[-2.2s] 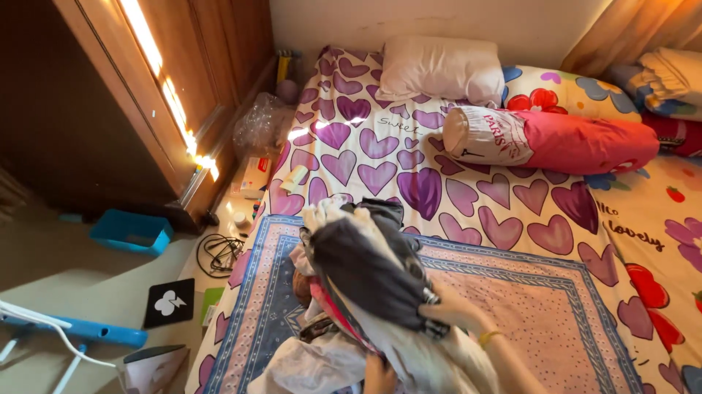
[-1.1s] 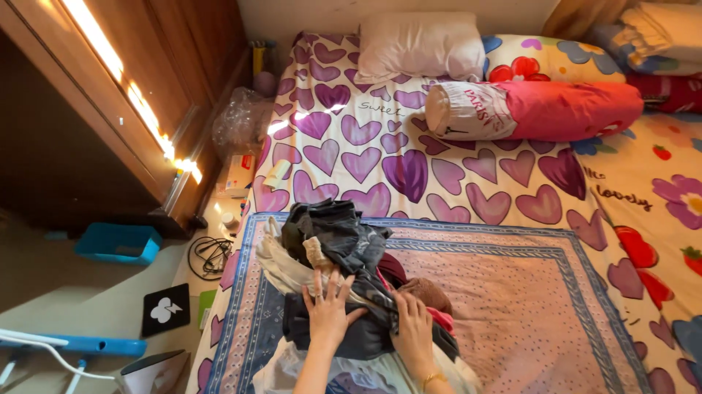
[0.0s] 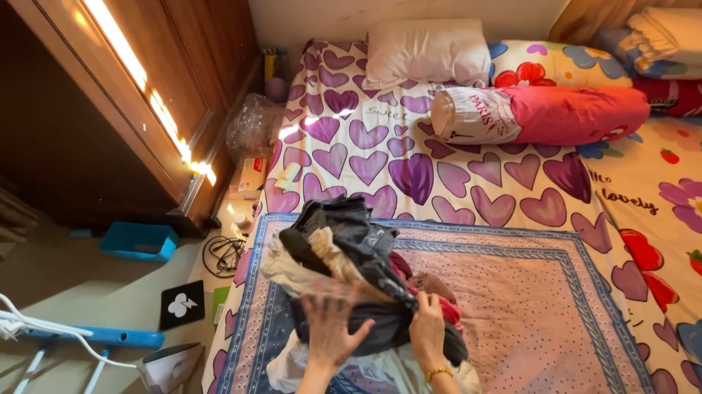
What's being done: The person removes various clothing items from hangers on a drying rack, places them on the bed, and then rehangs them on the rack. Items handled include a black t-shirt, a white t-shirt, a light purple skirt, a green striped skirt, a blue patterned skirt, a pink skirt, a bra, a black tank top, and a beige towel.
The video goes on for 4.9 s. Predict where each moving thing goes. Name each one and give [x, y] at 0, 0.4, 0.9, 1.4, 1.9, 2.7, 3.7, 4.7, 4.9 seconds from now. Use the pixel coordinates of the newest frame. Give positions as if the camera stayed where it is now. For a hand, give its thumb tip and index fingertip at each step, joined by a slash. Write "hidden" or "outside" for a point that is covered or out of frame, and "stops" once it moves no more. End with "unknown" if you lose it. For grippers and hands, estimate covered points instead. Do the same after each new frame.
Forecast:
bundle of mixed clothes: [342, 279] [344, 280] [344, 283] [338, 306] [338, 306] [338, 306] hidden hidden hidden
left hand: [375, 323]/[359, 282] [373, 337]/[366, 300] [368, 321]/[360, 296] [378, 183]/[364, 117] unknown
right hand: [419, 310]/[416, 296] [411, 314]/[415, 291] [387, 313]/[393, 306] [419, 172]/[435, 133] unknown

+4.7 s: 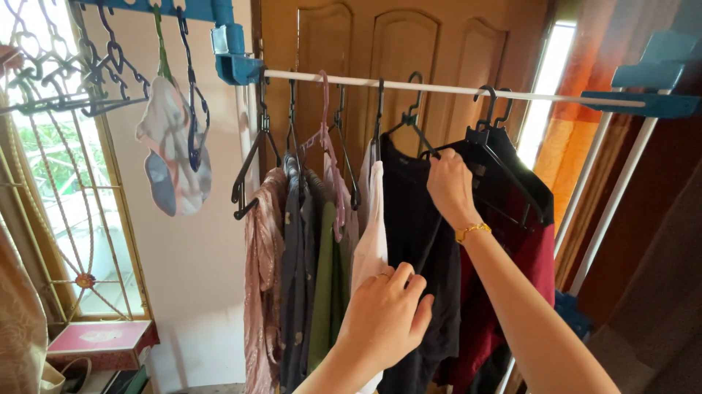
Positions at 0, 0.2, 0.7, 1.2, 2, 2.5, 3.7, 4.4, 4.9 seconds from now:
black t-shirt: [422, 252] [423, 248] [445, 345] outside hidden hidden hidden hidden hidden
black plastic hanger: [410, 131] [415, 130] [472, 189] outside hidden hidden hidden hidden hidden
left hand: [429, 297]/[413, 298] [425, 290]/[415, 290] [411, 322]/[402, 328] outside outside outside unknown
right hand: [433, 158]/[440, 164] [436, 164]/[445, 170] [513, 254]/[527, 256] unknown

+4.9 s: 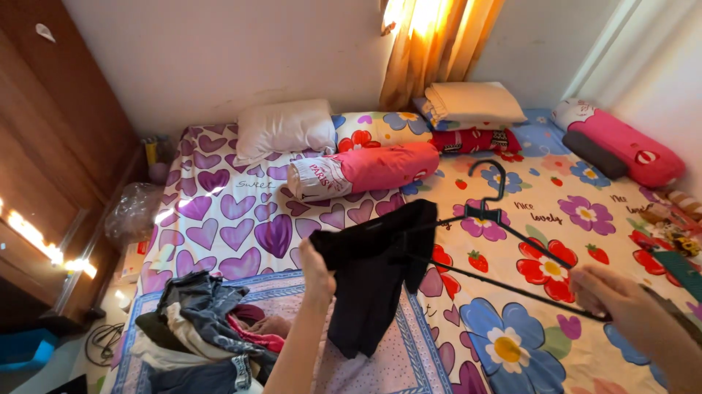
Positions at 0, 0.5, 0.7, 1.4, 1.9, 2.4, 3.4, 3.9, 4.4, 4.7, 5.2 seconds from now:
black t-shirt: [367, 274] [341, 303] [333, 319] [334, 315] [348, 312] [341, 333] stops
black plastic hanger: [488, 241] [432, 251] [401, 264] [408, 291] [415, 295] [398, 234] hidden hidden hidden hidden hidden
left hand: [303, 241]/[313, 239] [305, 284]/[303, 282] [332, 302]/[332, 299] [341, 320]/[330, 312] [368, 333]/[360, 313] [311, 229]/[317, 222] unknown
right hand: [578, 272]/[577, 297] [488, 287]/[477, 300] [442, 290]/[438, 305] [443, 325]/[441, 339] [445, 338]/[444, 349] [461, 292]/[453, 309] unknown

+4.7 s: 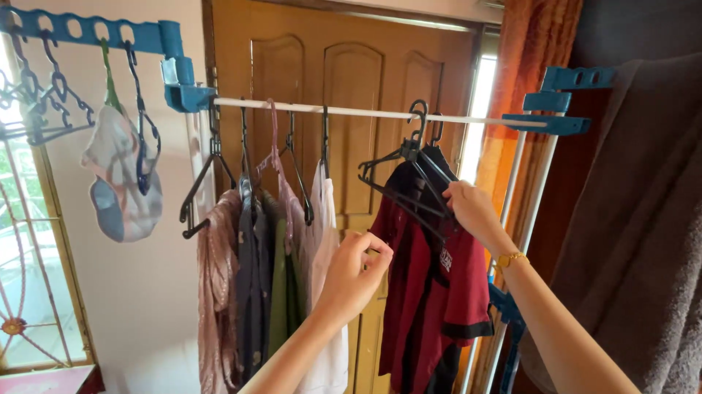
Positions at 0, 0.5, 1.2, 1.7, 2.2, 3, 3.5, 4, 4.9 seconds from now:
black plastic hanger: [415, 177] [435, 179] [419, 177] stops
white t-shirt: [324, 252] [324, 252] [333, 253] [377, 267] [597, 379] hidden hidden hidden hidden
black plastic hanger: [325, 155] [325, 155] [329, 158] [368, 154] [587, 140] hidden hidden hidden hidden
left hand: [389, 256]/[389, 256] [400, 263]/[400, 269] [356, 275]/[335, 249] [347, 296]/[343, 310] [399, 345]/[405, 348] outside unknown
right hand: [450, 187]/[442, 200] [446, 175]/[461, 203] [334, 194]/[364, 205] [398, 176]/[412, 192] outside unknown

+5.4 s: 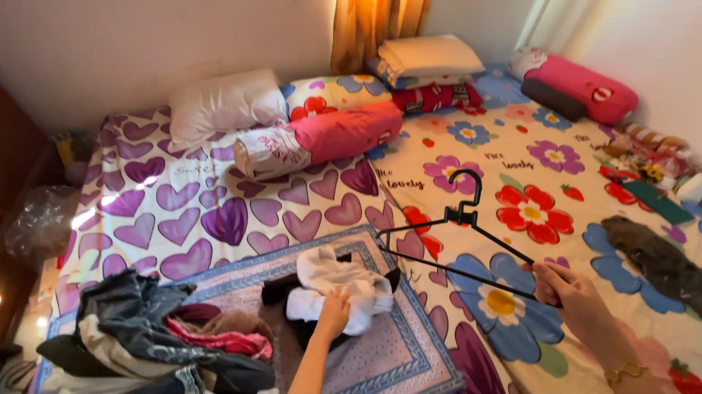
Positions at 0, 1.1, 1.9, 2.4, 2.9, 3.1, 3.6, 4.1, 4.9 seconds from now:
white t-shirt: [340, 290] [353, 321] stops

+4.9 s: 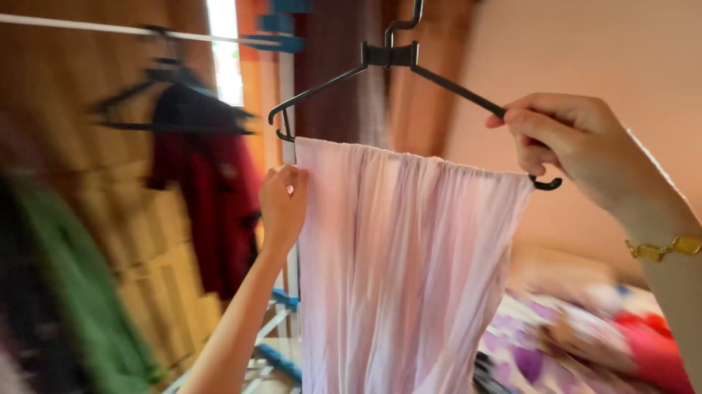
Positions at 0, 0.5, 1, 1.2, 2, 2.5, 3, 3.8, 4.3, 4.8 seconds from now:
light purple skirt: [400, 268] outside outside outside outside outside outside outside outside outside
black plastic hanger: [395, 104] outside outside outside outside outside outside outside outside outside
left hand: [300, 171]/[306, 173] [700, 234]/[684, 259] outside outside outside outside outside outside outside outside/[697, 256]
right hand: [511, 116]/[490, 129] outside outside outside outside outside outside outside outside outside

